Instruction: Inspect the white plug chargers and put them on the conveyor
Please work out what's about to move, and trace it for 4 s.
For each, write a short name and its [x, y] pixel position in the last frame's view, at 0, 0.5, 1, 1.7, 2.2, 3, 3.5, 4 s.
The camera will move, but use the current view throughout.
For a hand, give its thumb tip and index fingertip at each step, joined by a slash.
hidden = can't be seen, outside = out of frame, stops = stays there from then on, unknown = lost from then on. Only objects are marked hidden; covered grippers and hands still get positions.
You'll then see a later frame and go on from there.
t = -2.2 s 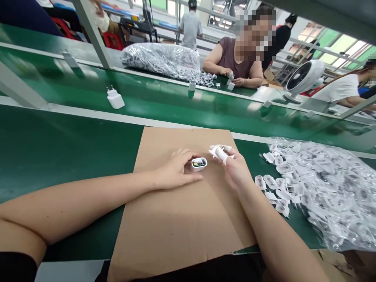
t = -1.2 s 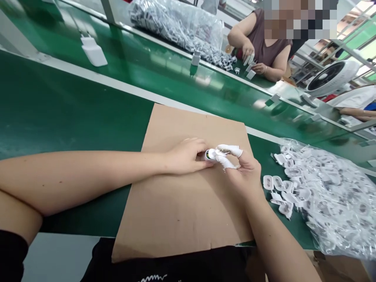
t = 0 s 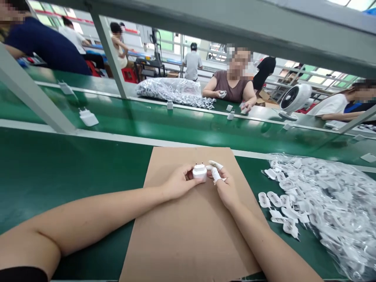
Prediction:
white charger body: [200, 175] [172, 128] [129, 121] stops
white two-pin plug cap: [199, 168] [174, 125] [126, 116] stops
left hand: [205, 178]/[203, 172] [177, 130]/[172, 129] [205, 202]/[198, 202] [207, 233]/[191, 225] [204, 231]/[192, 223] [206, 231]/[192, 223] [207, 232]/[193, 224] [208, 232]/[195, 226]
right hand: [210, 168]/[208, 162] [210, 169]/[206, 164] [212, 171]/[205, 169] [209, 178]/[203, 179] [205, 180]/[204, 178] [208, 179]/[205, 178] [204, 179]/[204, 173] [204, 183]/[206, 179]

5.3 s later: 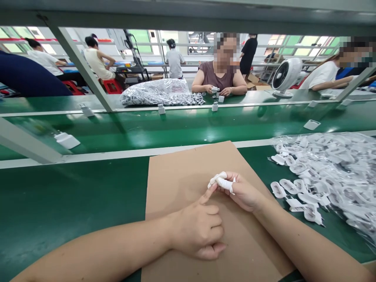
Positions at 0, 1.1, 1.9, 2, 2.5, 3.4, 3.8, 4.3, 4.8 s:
left hand: [225, 243]/[210, 237] [225, 243]/[212, 236] [220, 211]/[230, 203] [220, 212]/[231, 202] [220, 212]/[232, 199] [220, 216]/[232, 203] [219, 216]/[231, 204] [220, 214]/[231, 204] [208, 203]/[227, 202]
right hand: [216, 182]/[213, 185] [211, 202]/[204, 191] [215, 206]/[205, 195] [215, 204]/[206, 195] [214, 204]/[208, 199] [216, 208]/[209, 206] [218, 206]/[210, 208] [218, 205]/[212, 204] [254, 190]/[244, 181]

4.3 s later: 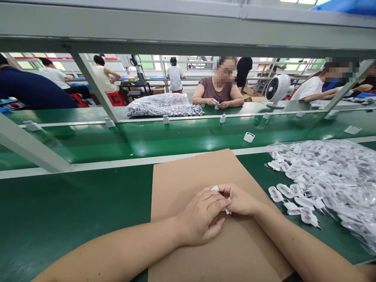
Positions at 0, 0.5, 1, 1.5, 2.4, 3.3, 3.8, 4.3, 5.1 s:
white two-pin plug cap: hidden hidden [270, 186] [217, 180] [211, 174] [219, 174] [220, 177] [212, 188] [209, 188]
white charger body: [249, 137] [249, 137] [249, 137] [249, 137] [219, 137] [206, 188] [206, 192] [202, 193] [200, 195]
left hand: [221, 217]/[231, 206] [210, 207]/[227, 204] [211, 208]/[225, 210] [206, 196]/[213, 197] [223, 140]/[215, 138] [211, 190]/[207, 179] [216, 198]/[214, 191] [218, 198]/[214, 195] [219, 198]/[213, 195]
right hand: [220, 208]/[214, 207] [252, 193]/[243, 185] [266, 186]/[256, 171] [213, 184]/[215, 171] [216, 179]/[216, 171] [221, 176]/[218, 169] [218, 179]/[221, 165] [217, 189]/[209, 179] [219, 188]/[211, 186]

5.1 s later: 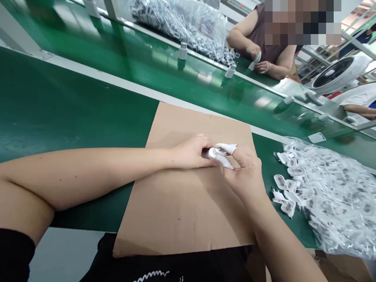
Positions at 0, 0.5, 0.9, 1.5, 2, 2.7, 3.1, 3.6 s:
white two-pin plug cap: [214, 152] [220, 140] [226, 149] [230, 160] [226, 153] [230, 152] [229, 149] [229, 143]
white charger body: [209, 154] [220, 146] [224, 147] [234, 153] [226, 149] [231, 153] stops
left hand: [219, 164]/[213, 159] [219, 150]/[213, 148] [214, 151]/[227, 143] [214, 154]/[225, 151] [216, 132]/[216, 147] [219, 143]/[217, 154] [222, 140]/[215, 157] [224, 155]/[221, 146]
right hand: [225, 156]/[218, 151] [218, 154]/[222, 135] [223, 155]/[225, 141] [227, 161]/[225, 147] [224, 157]/[223, 144] [223, 158]/[226, 145] [224, 156]/[225, 146] [221, 152]/[217, 142]

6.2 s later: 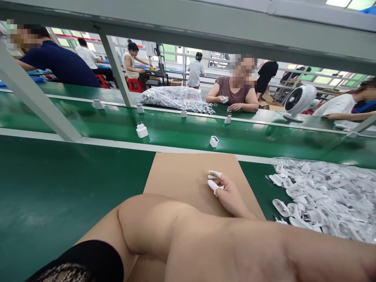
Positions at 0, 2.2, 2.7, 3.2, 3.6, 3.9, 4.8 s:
white charger body: [214, 142] [214, 142] [214, 142] [160, 133] [159, 130] [199, 165] [208, 186]
white two-pin plug cap: hidden hidden hidden hidden [264, 167] [235, 166] [206, 183]
right hand: [208, 182]/[208, 173] [206, 186]/[206, 175] [229, 170]/[232, 159] [259, 174]/[272, 173] [265, 169]/[268, 158] [237, 166]/[236, 159] [214, 184]/[207, 176]

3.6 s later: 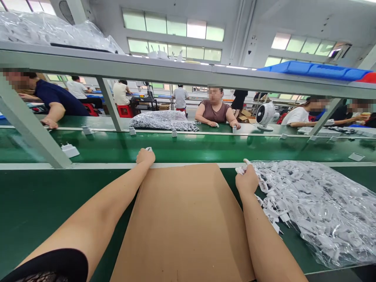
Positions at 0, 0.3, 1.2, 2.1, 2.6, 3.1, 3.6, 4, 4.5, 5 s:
white charger body: [149, 150] [185, 176] [177, 188] [175, 190] [172, 184] [158, 180] [158, 181] [165, 183] [171, 181] [166, 179]
white two-pin plug cap: [240, 170] [214, 172] [190, 189] [191, 192] [192, 183] [190, 188] [187, 192] [185, 193] [186, 192] [187, 188]
left hand: [156, 150]/[150, 150] [186, 178]/[188, 174] [196, 197]/[195, 192] [197, 198]/[195, 195] [190, 191]/[194, 187] [178, 178]/[188, 186] [176, 182]/[186, 185] [181, 179]/[186, 191] [183, 182]/[191, 184] [182, 182]/[191, 178]
right hand: [240, 172]/[242, 162] [214, 171]/[215, 166] [197, 188]/[190, 182] [200, 190]/[193, 189] [192, 193]/[192, 177] [194, 193]/[188, 182] [193, 194]/[186, 183] [191, 194]/[183, 183] [194, 193]/[191, 176] [185, 198]/[187, 176]

